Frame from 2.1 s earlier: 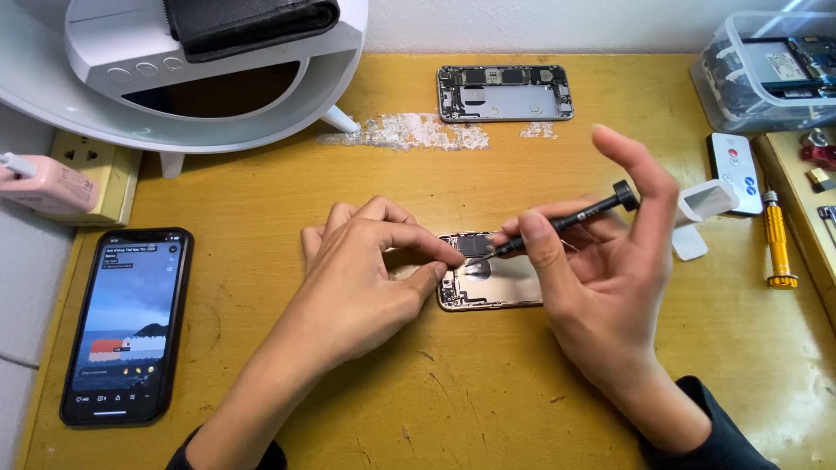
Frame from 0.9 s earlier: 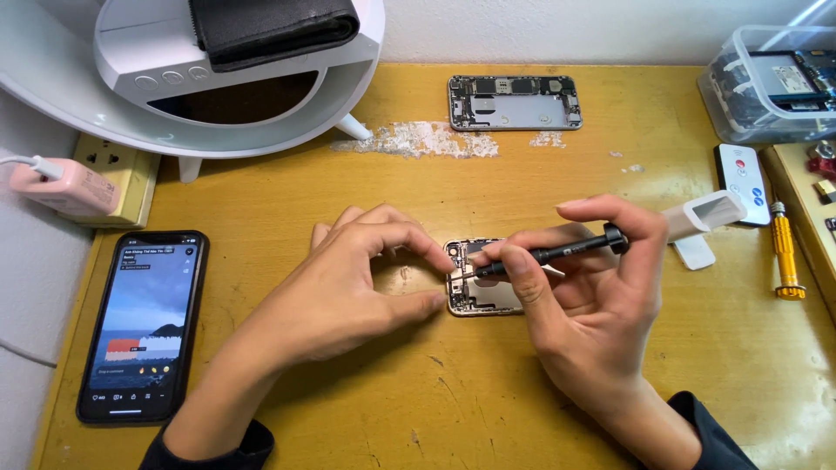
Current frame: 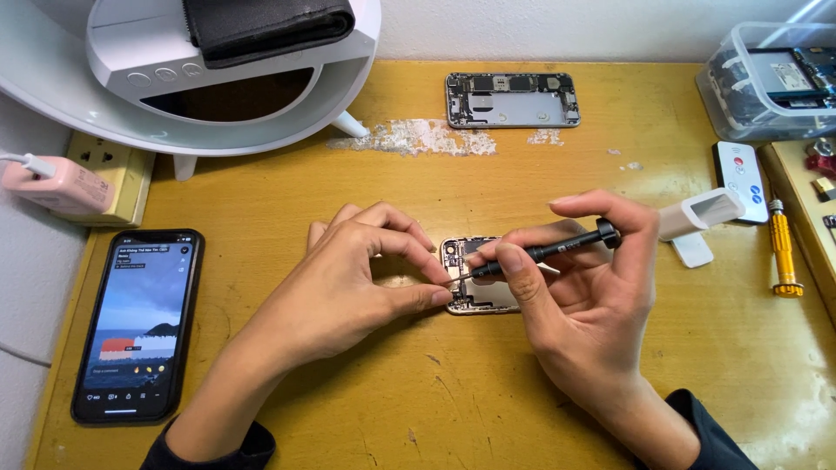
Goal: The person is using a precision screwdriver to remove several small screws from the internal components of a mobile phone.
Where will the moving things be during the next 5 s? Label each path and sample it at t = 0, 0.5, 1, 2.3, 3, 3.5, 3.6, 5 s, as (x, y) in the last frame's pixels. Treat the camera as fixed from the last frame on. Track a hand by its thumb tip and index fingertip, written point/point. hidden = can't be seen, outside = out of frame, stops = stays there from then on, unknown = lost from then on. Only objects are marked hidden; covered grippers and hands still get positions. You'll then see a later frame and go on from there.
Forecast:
black precision screwdriver: (538, 252) (546, 256) (539, 264) (489, 266) (526, 209) (483, 217) (483, 216) (501, 221)
left hand: (453, 300)/(448, 291) (450, 306)/(451, 279) (453, 296)/(441, 267) (464, 305)/(445, 270) (452, 297)/(412, 229) (423, 257)/(413, 229) (422, 258)/(414, 230) (435, 252)/(426, 245)
right hand: (502, 252)/(561, 213) (509, 254)/(583, 207) (502, 263)/(556, 224) (458, 276)/(473, 235) (473, 214)/(551, 156) (444, 224)/(490, 185) (444, 224)/(492, 187) (455, 226)/(520, 173)

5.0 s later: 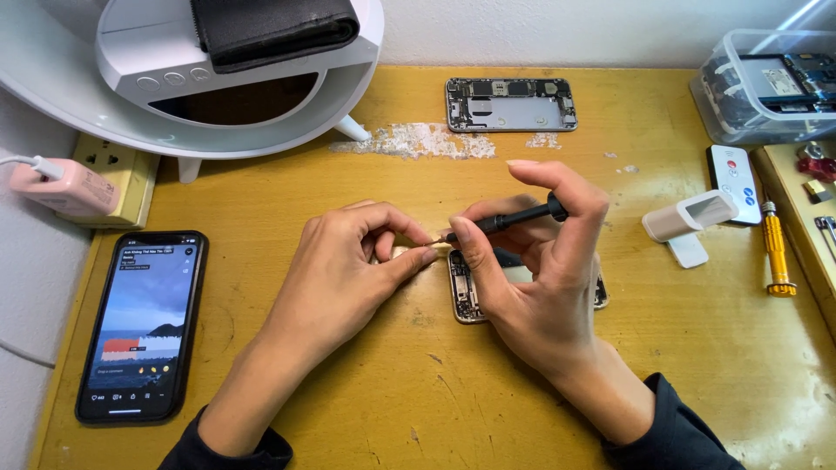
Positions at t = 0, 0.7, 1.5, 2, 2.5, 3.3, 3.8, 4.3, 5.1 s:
black precision screwdriver: (503, 222) (530, 222) (525, 222) (514, 230) (484, 247) (483, 245) (489, 235) (488, 214) (516, 211)
left hand: (437, 253)/(428, 246) (476, 314)/(450, 249) (472, 311)/(447, 251) (472, 311)/(447, 253) (473, 306)/(454, 256) (470, 307)/(451, 258) (471, 302)/(435, 244) (468, 309)/(410, 226) (445, 248)/(422, 233)
right hand: (458, 227)/(521, 175) (489, 222)/(553, 159) (479, 228)/(531, 168) (476, 233)/(526, 177) (446, 253)/(461, 207) (444, 259)/(459, 209) (469, 248)/(481, 183) (463, 229)/(506, 195) (484, 220)/(543, 187)

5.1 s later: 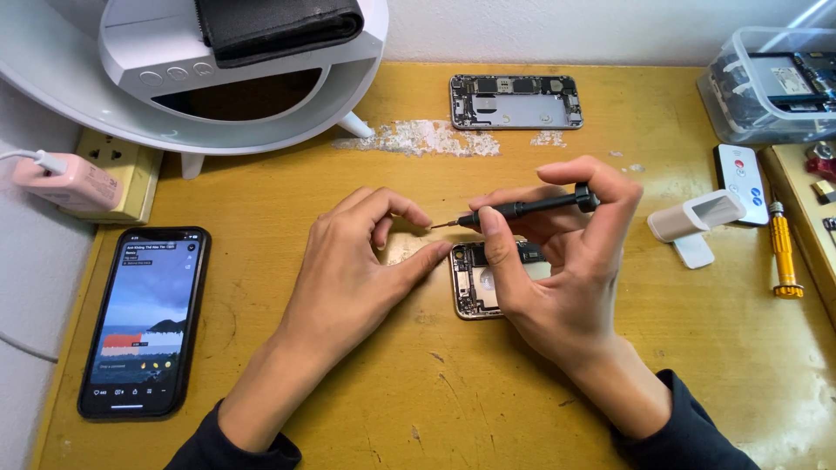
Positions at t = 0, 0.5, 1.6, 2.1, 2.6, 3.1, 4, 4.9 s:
black precision screwdriver: (520, 209) (518, 211) (517, 215) (522, 213) (530, 221) (524, 223) (502, 234) (508, 208)
left hand: (448, 246)/(424, 231) (441, 238)/(433, 238) (440, 243)/(436, 236) (439, 246)/(435, 227) (455, 252)/(437, 236) (455, 256)/(438, 239) (458, 258)/(439, 241) (464, 262)/(440, 230)
right hand: (488, 218)/(548, 185) (485, 219)/(545, 186) (483, 224)/(539, 190) (490, 221)/(550, 170) (502, 221)/(556, 164) (494, 224)/(541, 171) (482, 236)/(494, 195) (482, 212)/(532, 221)

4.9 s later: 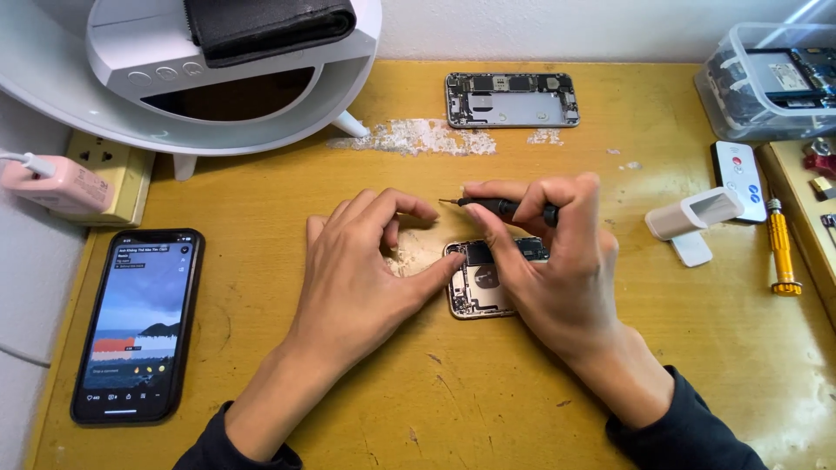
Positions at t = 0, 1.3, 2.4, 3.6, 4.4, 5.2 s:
black precision screwdriver: (503, 208) (529, 218) (526, 222) (532, 219) (533, 221) (502, 219)
left hand: (460, 262)/(435, 229) (443, 239)/(438, 237) (444, 245)/(438, 238) (445, 245)/(437, 234) (446, 262)/(451, 247) (452, 263)/(454, 243)
right hand: (477, 212)/(527, 220) (488, 216)/(554, 192) (485, 221)/(552, 189) (490, 217)/(563, 183) (499, 214)/(551, 184) (478, 223)/(484, 181)

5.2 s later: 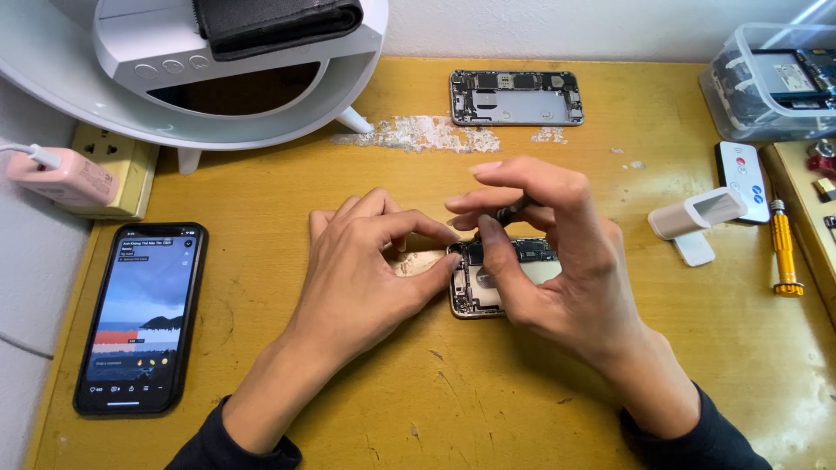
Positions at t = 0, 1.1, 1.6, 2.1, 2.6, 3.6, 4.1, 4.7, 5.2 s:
black precision screwdriver: (507, 215) (495, 215) (561, 179) (544, 185) (549, 197) (534, 216) stops
right hand: (483, 220)/(490, 178) (460, 225)/(476, 162) (519, 186)/(592, 119) (511, 190)/(561, 140) (509, 207)/(578, 143) (490, 226)/(557, 167) stops

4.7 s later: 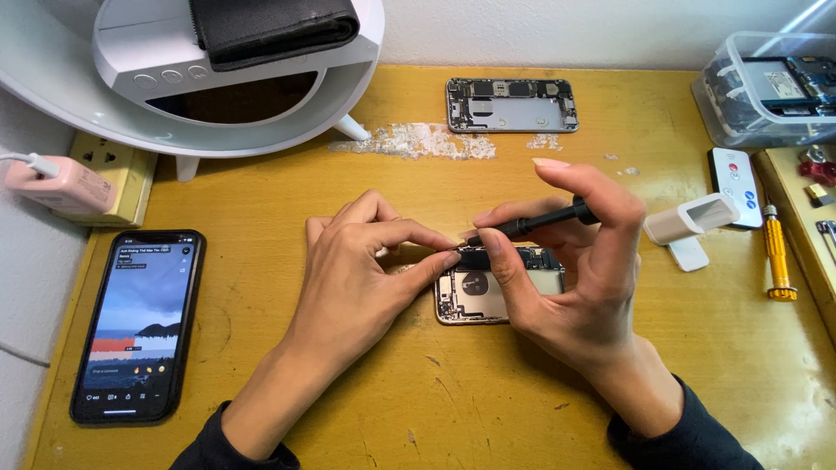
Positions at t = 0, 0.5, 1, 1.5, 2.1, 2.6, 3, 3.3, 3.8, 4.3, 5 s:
black precision screwdriver: (529, 223) (528, 223) (532, 222) (603, 223) (625, 222) (621, 218) (624, 221) (626, 222) (626, 222) (623, 225) (589, 254)
left hand: (457, 258)/(456, 245) (459, 259)/(454, 247) (461, 263)/(452, 244) (450, 260)/(450, 245) (443, 250)/(448, 243) (398, 219)/(421, 213) (430, 239)/(436, 235) (431, 243)/(437, 237) (434, 247)/(438, 239) (467, 273)/(454, 248) (492, 295)/(481, 290)
right hand: (487, 236)/(549, 174) (486, 235)/(548, 176) (489, 231)/(565, 161) (561, 226)/(645, 153) (593, 210)/(665, 154) (588, 210)/(662, 152) (593, 212)/(658, 156) (597, 210)/(662, 156) (597, 211)/(662, 161) (586, 215)/(660, 161) (548, 253)/(640, 193)

